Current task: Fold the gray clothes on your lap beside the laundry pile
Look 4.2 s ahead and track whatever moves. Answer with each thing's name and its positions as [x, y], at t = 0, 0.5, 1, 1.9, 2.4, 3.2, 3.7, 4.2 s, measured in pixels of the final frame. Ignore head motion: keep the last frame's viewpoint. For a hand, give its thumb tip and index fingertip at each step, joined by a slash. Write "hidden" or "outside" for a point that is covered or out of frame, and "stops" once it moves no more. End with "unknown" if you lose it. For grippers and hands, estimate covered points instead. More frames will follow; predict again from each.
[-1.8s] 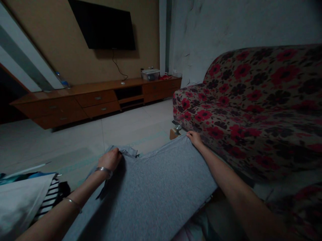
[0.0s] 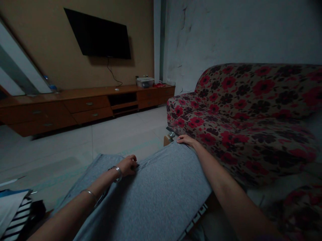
gray polo shirt: [141, 199] [143, 199] [142, 205] hidden outside [156, 213] [159, 217] [159, 221]
left hand: [133, 173]/[134, 171] [132, 176]/[131, 173] [124, 185]/[123, 183] unknown
right hand: [178, 142]/[177, 141] [180, 140]/[180, 138] [196, 138]/[196, 137] unknown

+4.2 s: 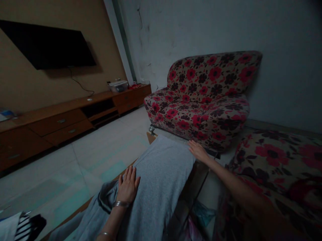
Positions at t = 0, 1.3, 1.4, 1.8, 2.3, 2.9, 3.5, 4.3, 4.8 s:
gray polo shirt: [148, 195] [138, 237] [136, 240] outside outside outside outside outside outside
left hand: [139, 178]/[135, 169] outside outside outside outside outside outside outside outside
right hand: [187, 149]/[186, 144] outside outside [50, 237]/[43, 229] outside outside outside outside [187, 174]/[190, 168]

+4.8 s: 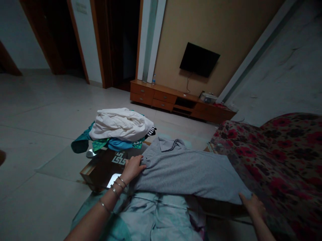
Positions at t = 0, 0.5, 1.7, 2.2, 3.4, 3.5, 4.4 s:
gray polo shirt: [189, 172] [191, 181] [179, 178] [179, 177] [176, 178] [175, 178] [189, 175]
left hand: [144, 164]/[143, 158] [146, 174]/[144, 174] [145, 173]/[143, 174] [145, 173]/[142, 174] [140, 169]/[138, 168] [139, 169]/[138, 169] [166, 155]/[169, 152]

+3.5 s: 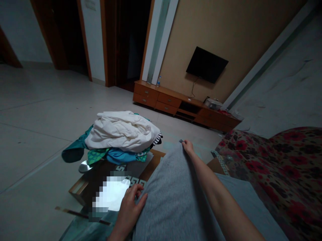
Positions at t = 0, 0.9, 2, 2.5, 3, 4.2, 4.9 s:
gray polo shirt: [189, 204] [211, 205] [210, 205] [207, 196] [207, 194] [203, 193] [208, 196]
left hand: [145, 194]/[143, 192] [178, 174]/[181, 169] [177, 174]/[180, 166] [176, 173]/[179, 165] [176, 173]/[178, 164] [179, 172]/[179, 163] [165, 214]/[169, 198]

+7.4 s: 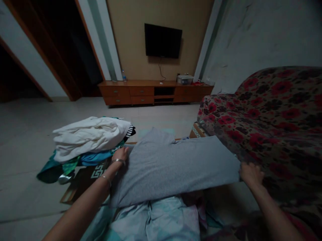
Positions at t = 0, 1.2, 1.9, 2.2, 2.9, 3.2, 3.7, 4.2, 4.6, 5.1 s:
gray polo shirt: [174, 166] [169, 170] [165, 163] [166, 163] [170, 172] [180, 165] [170, 165] [169, 166] stops
left hand: [128, 150]/[126, 153] [131, 164]/[131, 156] [150, 158]/[148, 149] unknown
right hand: [238, 166]/[237, 164] [168, 164]/[163, 159] [149, 133]/[152, 129] [149, 132]/[149, 131] [161, 158]/[155, 159] [167, 170]/[159, 169] [165, 158]/[159, 156] [173, 141]/[174, 141] [176, 145]/[175, 146] [171, 144]/[170, 143]

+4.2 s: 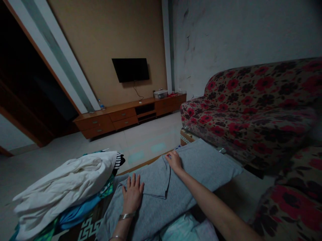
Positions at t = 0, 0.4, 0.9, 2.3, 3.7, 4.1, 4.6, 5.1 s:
gray polo shirt: [171, 184] [171, 184] [171, 185] [171, 185] [172, 187] [170, 181] [170, 181] [178, 176]
left hand: [141, 184]/[139, 176] [141, 184]/[139, 176] [142, 184]/[139, 176] [142, 184]/[139, 176] [162, 197]/[166, 192] [138, 185]/[136, 177] [172, 162]/[172, 156] [190, 143]/[185, 141]
right hand: [167, 157]/[167, 156] [170, 160]/[170, 160] [165, 160]/[165, 159] [167, 159]/[168, 159] [161, 168]/[158, 161] [161, 172]/[159, 165] [205, 147]/[203, 144] [237, 161]/[240, 160]

